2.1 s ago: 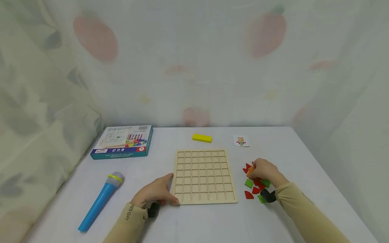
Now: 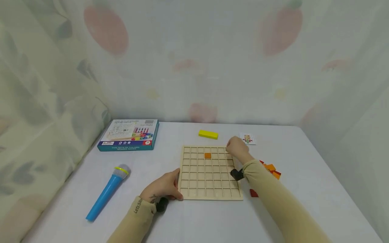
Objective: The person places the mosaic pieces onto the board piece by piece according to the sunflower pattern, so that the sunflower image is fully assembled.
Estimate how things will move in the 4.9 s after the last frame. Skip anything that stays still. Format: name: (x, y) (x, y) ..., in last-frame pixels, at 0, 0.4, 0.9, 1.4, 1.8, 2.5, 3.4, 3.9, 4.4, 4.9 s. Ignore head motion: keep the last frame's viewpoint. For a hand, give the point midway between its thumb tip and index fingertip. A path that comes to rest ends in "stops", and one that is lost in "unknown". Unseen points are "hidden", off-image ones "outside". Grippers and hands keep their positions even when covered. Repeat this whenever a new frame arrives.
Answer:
red triangle tile: (251, 162) (250, 162) (242, 158) (204, 153) (200, 156) stops
red triangle tile: (262, 162) (262, 162) (262, 162) (262, 162) (262, 162) (262, 162) (261, 163) (261, 163) (236, 148) (216, 155)
right hand: (225, 150) (249, 163) (239, 158) (201, 153) (197, 155) (197, 154) (257, 165) (260, 169) (232, 150) (211, 154)

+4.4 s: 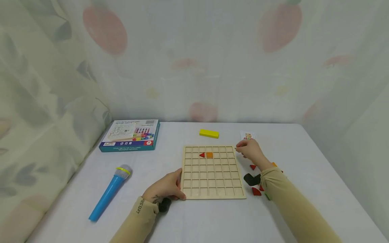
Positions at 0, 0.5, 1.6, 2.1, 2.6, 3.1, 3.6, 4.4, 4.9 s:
red triangle tile: (237, 147) (217, 154) stops
orange round tile: (257, 163) (257, 163) (257, 163) (249, 159) (211, 161) stops
orange square tile: (274, 165) (274, 165) (274, 165) (274, 165) (274, 165) (274, 165) hidden hidden (217, 156)
right hand: (233, 149) (212, 153) (251, 161) (246, 161) (209, 160) (207, 162) (244, 156) (265, 162) (214, 155)

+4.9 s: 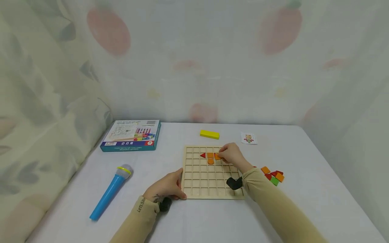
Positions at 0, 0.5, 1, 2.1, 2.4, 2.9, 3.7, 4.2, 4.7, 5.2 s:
orange square tile: (218, 157) (203, 162) stops
orange square tile: (280, 177) (280, 177) (280, 177) (280, 177) (276, 171) (227, 161) (218, 161) stops
orange square tile: (266, 170) (266, 170) (266, 170) (266, 170) (266, 170) (266, 170) (266, 170) (266, 170) (263, 170) (238, 162)
right hand: (214, 155) (200, 160) (201, 160) (278, 178) (270, 171) (225, 159) (215, 161) (225, 157) (262, 174) (235, 161)

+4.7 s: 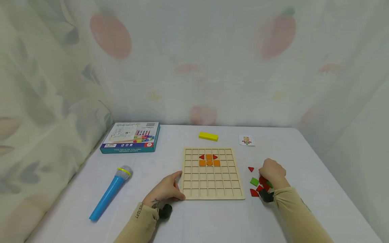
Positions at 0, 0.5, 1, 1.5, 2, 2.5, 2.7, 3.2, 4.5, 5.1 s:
orange square tile: (261, 171) (236, 163) (210, 169) stops
red triangle tile: (251, 169) (251, 169) (251, 169) (251, 169) (251, 168) (250, 168) (246, 167) (218, 168) stops
right hand: (259, 174) (232, 162) (208, 167) (207, 169) (246, 166) (248, 170) (242, 167) (215, 167) (215, 169) (212, 171)

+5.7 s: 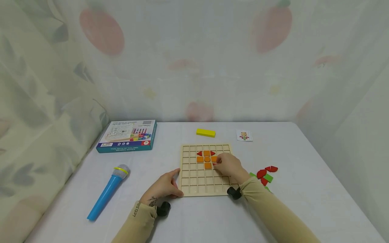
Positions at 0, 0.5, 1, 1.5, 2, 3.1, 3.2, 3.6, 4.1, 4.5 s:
red triangle tile: (268, 169) (268, 168) (267, 168) (218, 152) (200, 164) stops
green square tile: (252, 175) (252, 175) (252, 175) (252, 175) (252, 175) (252, 175) (252, 175) (252, 175) (249, 176) (217, 167)
right hand: (212, 165) (257, 163) (265, 170) (214, 155) (195, 166) (199, 154) (207, 151) (242, 164) (245, 177) (214, 167)

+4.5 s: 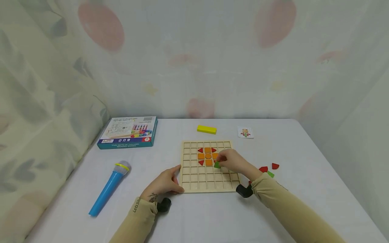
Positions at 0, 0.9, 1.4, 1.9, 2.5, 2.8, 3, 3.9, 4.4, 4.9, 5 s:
green square tile: (218, 165) (209, 169) stops
green square tile: (270, 174) (270, 174) (270, 174) (268, 174) (216, 173) (211, 177) stops
green square tile: (267, 188) (267, 188) (267, 188) (267, 188) (267, 188) (267, 188) (267, 188) (265, 187) (264, 182) (217, 181) (214, 183)
right hand: (215, 165) (209, 163) (264, 170) (268, 177) (213, 172) (208, 175) (208, 176) (262, 191) (259, 188) (216, 180) (211, 181)

